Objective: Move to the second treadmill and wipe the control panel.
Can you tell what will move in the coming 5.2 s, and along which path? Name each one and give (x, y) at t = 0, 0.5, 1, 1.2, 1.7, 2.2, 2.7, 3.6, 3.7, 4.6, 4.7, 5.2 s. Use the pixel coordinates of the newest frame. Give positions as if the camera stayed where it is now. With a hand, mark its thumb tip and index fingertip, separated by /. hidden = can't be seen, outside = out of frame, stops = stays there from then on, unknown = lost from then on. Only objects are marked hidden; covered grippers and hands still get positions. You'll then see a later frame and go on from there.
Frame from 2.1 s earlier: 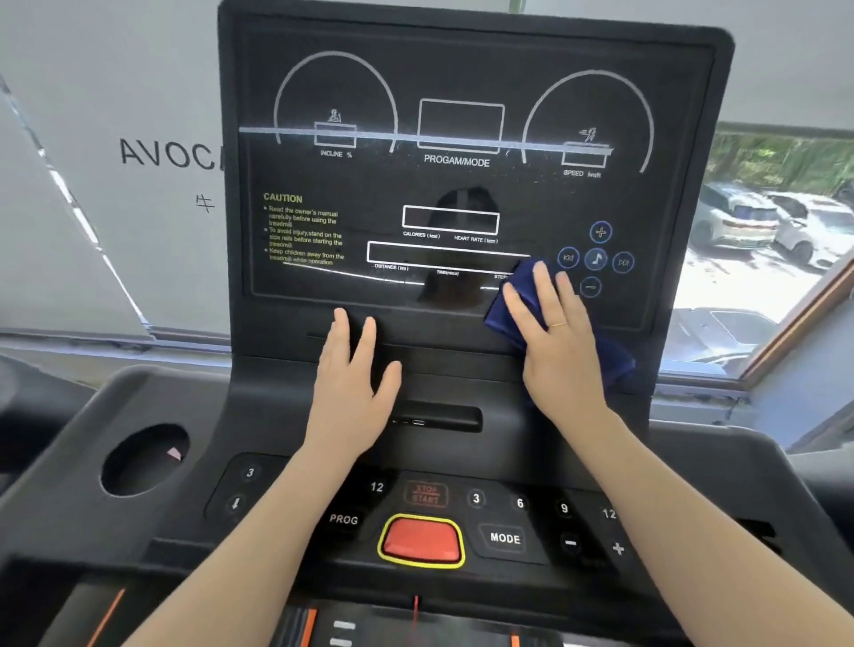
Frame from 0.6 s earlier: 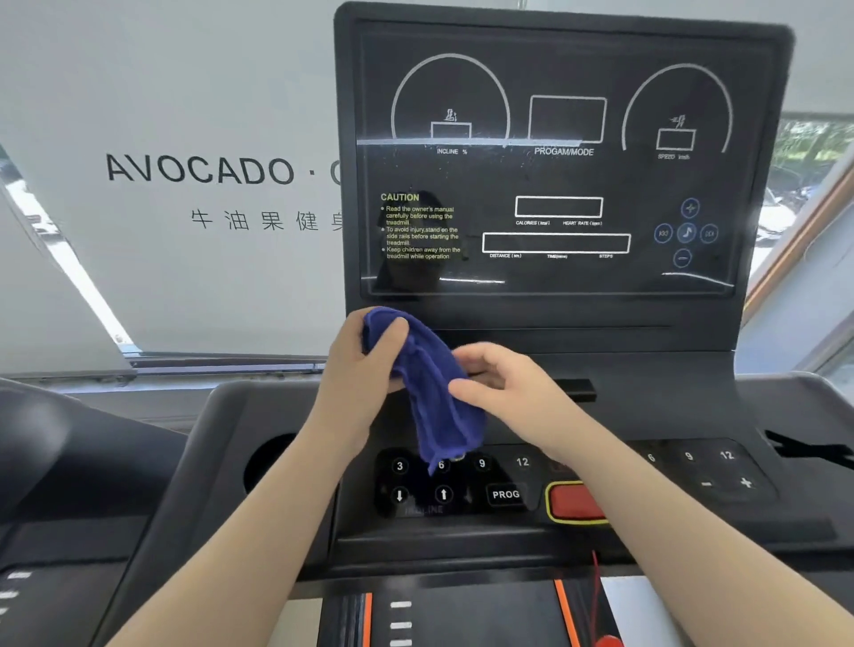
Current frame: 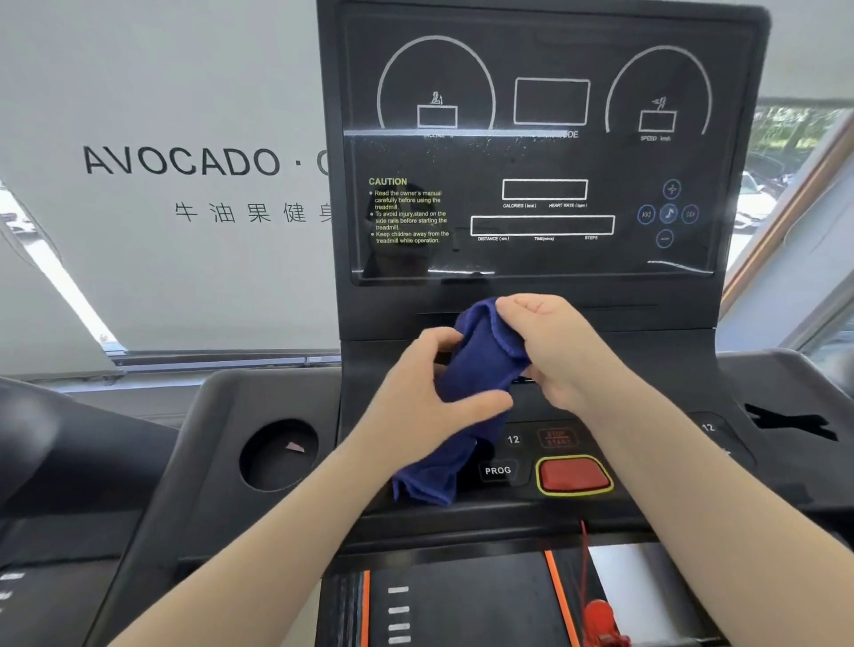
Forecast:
blue cleaning cloth: (470, 387) (439, 421) (481, 335) (447, 234) (387, 157) (498, 84) (527, 91) (667, 287) (669, 294) (624, 394) (627, 400) (754, 504)
left hand: (503, 390)/(475, 336) (434, 340)/(449, 347) (376, 287)/(372, 252) (348, 263)/(327, 216) (328, 194)/(317, 141) (371, 153)/(339, 84) (448, 184)/(395, 108) (561, 345)/(521, 307) (559, 351)/(520, 318) (539, 408)/(524, 307) (529, 394)/(523, 306) (542, 385)/(525, 311)
right hand: (497, 306)/(483, 325) (529, 306)/(521, 295) (510, 280)/(530, 256) (475, 215)/(474, 165) (390, 182)/(345, 130) (496, 89)/(489, 26) (505, 108)/(491, 58) (654, 308)/(631, 281) (657, 313)/(636, 288) (602, 403)/(581, 374) (594, 404)/(577, 371) (772, 466)/(755, 434)

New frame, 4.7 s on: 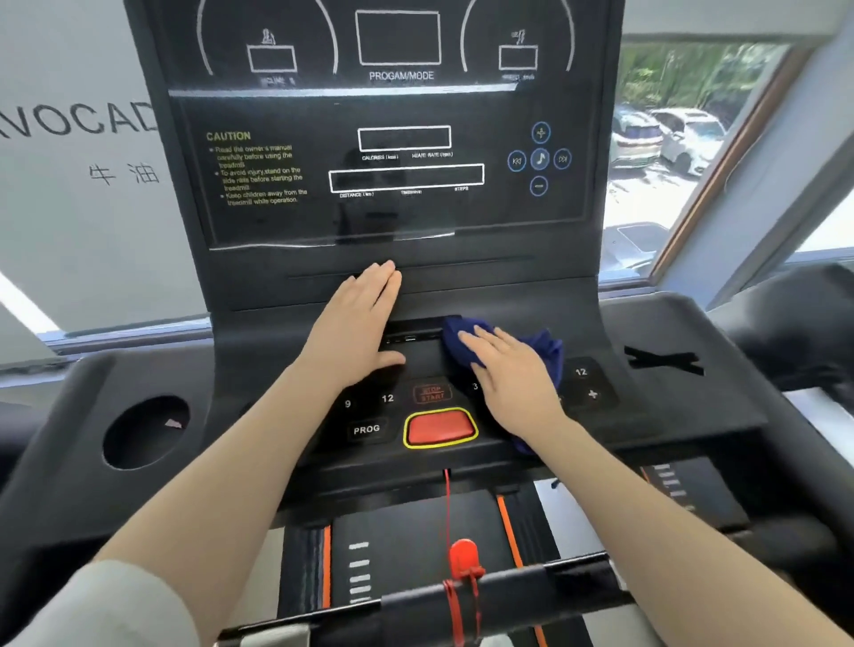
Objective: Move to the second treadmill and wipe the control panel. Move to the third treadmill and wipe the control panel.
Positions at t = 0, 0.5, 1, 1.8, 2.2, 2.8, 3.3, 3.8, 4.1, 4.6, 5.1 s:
blue cleaning cloth: (504, 352) (617, 441) outside hidden hidden outside outside outside outside outside outside
left hand: (408, 353)/(396, 265) (418, 343)/(398, 269) outside unknown
right hand: (472, 358)/(459, 327) (632, 404)/(623, 376) outside unknown

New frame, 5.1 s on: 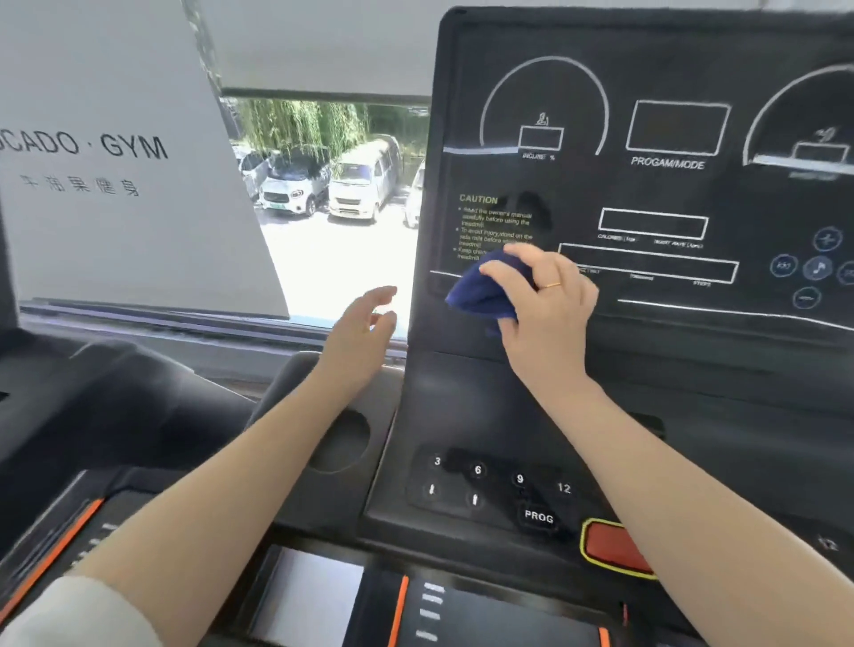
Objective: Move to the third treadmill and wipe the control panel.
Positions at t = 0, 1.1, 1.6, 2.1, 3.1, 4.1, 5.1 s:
blue cleaning cloth: (488, 288) (470, 275) (487, 122) (473, 170) (478, 320) (526, 447) (470, 488)
left hand: (390, 311)/(400, 286) (411, 249)/(419, 214) (403, 215)/(421, 201) (413, 170)/(417, 129) (418, 242)/(412, 205) (390, 479)/(386, 435) (374, 496)/(379, 448)
right hand: (515, 318)/(490, 264) (472, 303)/(429, 270) (486, 161)/(458, 107) (486, 185)/(452, 156) (507, 321)/(466, 319) (534, 437)/(509, 417) (494, 504)/(475, 463)

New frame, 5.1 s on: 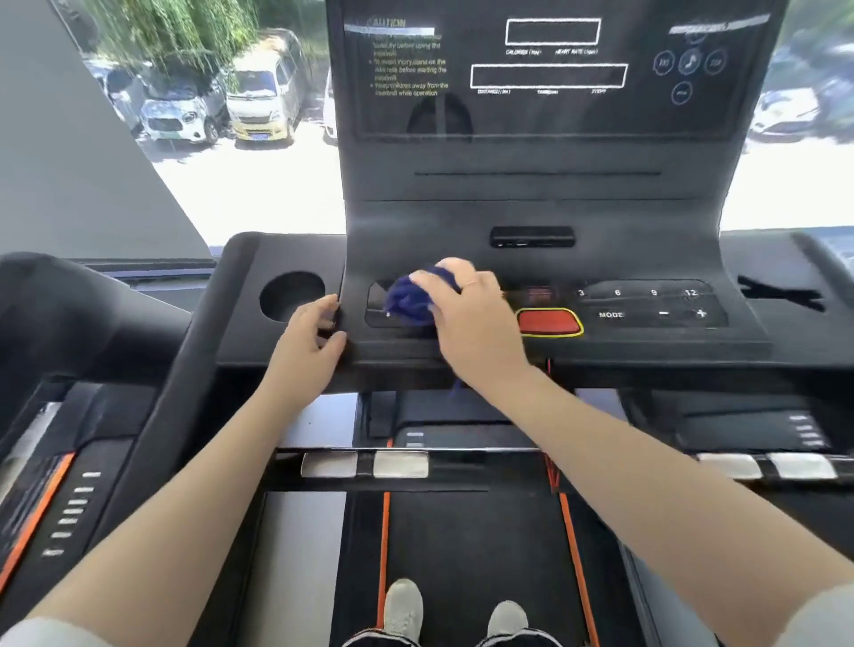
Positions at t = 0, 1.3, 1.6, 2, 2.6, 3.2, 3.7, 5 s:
blue cleaning cloth: (422, 299) (385, 356) (402, 255) (496, 111) outside outside outside (588, 143)
left hand: (341, 328)/(337, 291) (328, 285)/(345, 276) (323, 262)/(344, 265) (381, 143)/(356, 92) (412, 143)/(341, 52) (448, 87)/outside (461, 94)/outside (532, 135)/(476, 13)
right hand: (443, 307)/(423, 278) (371, 336)/(375, 320) (440, 210)/(454, 202) (519, 83)/(544, 76) (491, 38)/outside (485, 21)/outside outside (602, 171)/(558, 157)

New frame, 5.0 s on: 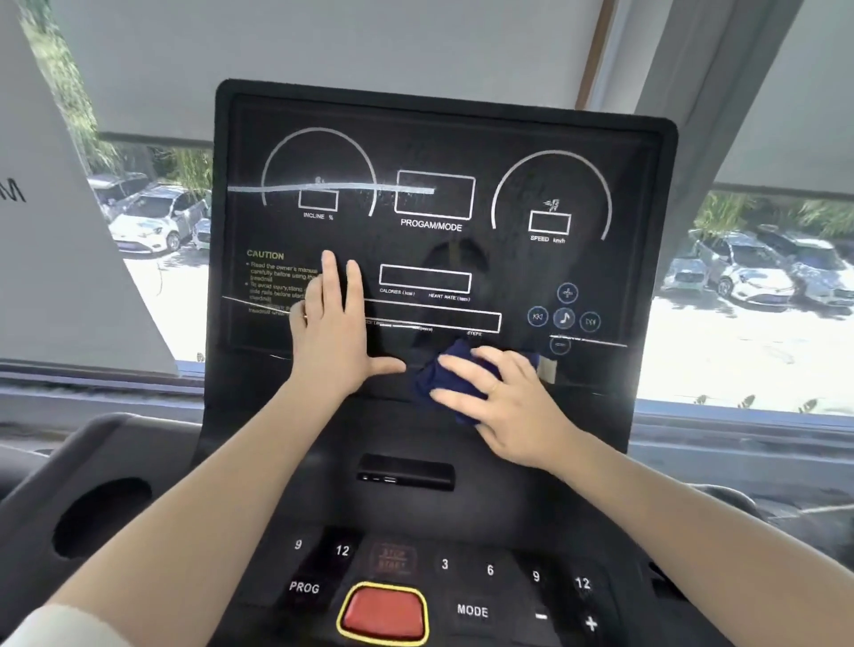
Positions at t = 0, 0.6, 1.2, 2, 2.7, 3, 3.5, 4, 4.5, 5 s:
blue cleaning cloth: (467, 378) (569, 126) (543, 353) (595, 282) (544, 405) (597, 409) (531, 407) (347, 385) (249, 393) (362, 432)
left hand: (409, 362)/(349, 255) (463, 352)/(427, 259) (494, 353)/(437, 266) (487, 359)/(442, 276) (490, 351)/(450, 268) (487, 344)/(442, 278) (358, 334)/(342, 281) (206, 387)/(214, 336) (191, 391)/(219, 352) (208, 407)/(216, 349)
right hand: (481, 410)/(436, 387) (582, 156)/(563, 107) (573, 374)/(529, 351) (604, 300)/(586, 270) (548, 435)/(526, 402) (610, 439)/(587, 400) (510, 426)/(500, 385) (322, 419)/(297, 370) (217, 440)/(189, 389) (351, 448)/(345, 417)

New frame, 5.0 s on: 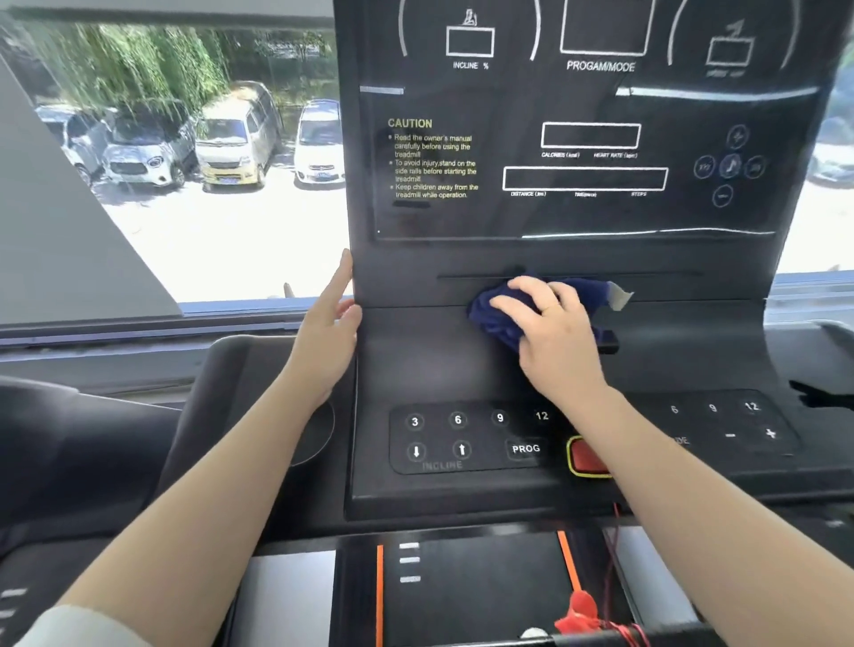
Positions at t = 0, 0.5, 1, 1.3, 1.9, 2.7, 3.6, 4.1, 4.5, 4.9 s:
blue cleaning cloth: (531, 312) (404, 402) (422, 389) (467, 315) (468, 326) (573, 312) (689, 330) (739, 319) (780, 425) (746, 383)
left hand: (356, 312)/(351, 250) (360, 312)/(362, 261) (360, 349)/(358, 294) (353, 353)/(358, 298) (387, 349)/(354, 284) (528, 351)/(483, 271) (614, 352)/(583, 282) (608, 349)/(586, 278) (612, 346)/(590, 273) (636, 358)/(609, 281)
right hand: (528, 327)/(500, 303) (397, 395)/(356, 386) (425, 397)/(391, 385) (464, 323)/(436, 305) (474, 352)/(440, 330) (554, 333)/(523, 311) (670, 350)/(651, 323) (751, 337)/(730, 311) (786, 439)/(730, 434) (760, 389)/(711, 377)

